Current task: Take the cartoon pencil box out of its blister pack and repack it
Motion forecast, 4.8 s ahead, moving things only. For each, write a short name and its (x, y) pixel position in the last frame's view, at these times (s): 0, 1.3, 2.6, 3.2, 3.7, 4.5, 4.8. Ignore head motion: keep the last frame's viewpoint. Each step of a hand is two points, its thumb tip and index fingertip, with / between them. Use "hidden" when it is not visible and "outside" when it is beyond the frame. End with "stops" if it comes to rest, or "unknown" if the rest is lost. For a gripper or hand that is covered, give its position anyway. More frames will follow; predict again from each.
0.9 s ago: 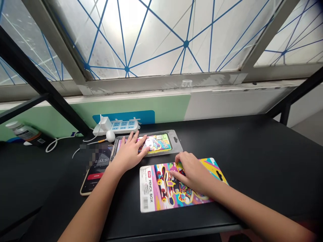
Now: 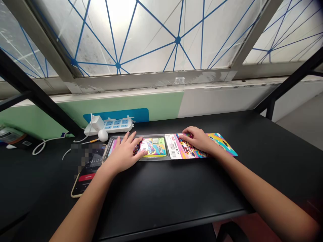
colorful printed backing card: (200, 146) (207, 153) (205, 158) (198, 155) (163, 157) (165, 150) (166, 153)
clear plastic blister tray: (141, 148) (150, 153) (161, 157) (159, 158) hidden hidden (165, 148)
cartoon pencil box: (138, 148) (147, 153) (159, 157) (157, 158) hidden hidden (164, 148)
left hand: (146, 150)/(143, 138) (156, 157)/(154, 142) (169, 164)/(166, 145) (115, 133)/(134, 127) (127, 133)/(135, 129) (151, 147)/(148, 140) (149, 155)/(150, 155)
right hand: (180, 136)/(182, 136) (184, 140)/(187, 141) (180, 143)/(184, 145) (184, 150)/(182, 140) (148, 152)/(150, 141) (186, 142)/(192, 136) (186, 151)/(196, 149)

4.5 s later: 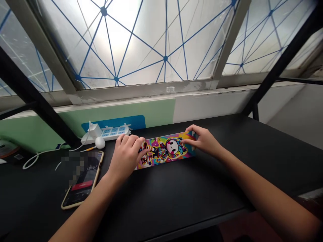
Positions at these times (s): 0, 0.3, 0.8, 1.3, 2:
colorful printed backing card: (160, 150) (161, 152) (152, 165) (156, 165) (158, 148)
clear plastic blister tray: hidden (160, 147) (151, 155) (154, 154) (157, 150)
cartoon pencil box: hidden (159, 147) (151, 155) (153, 154) (156, 150)
left hand: (147, 148)/(144, 141) (145, 154)/(147, 155) (152, 165)/(149, 148) (157, 167)/(157, 145) (152, 158)/(145, 136)
right hand: (180, 141)/(186, 135) (181, 149)/(190, 146) (182, 164)/(179, 156) (173, 158)/(171, 141) (177, 155)/(177, 133)

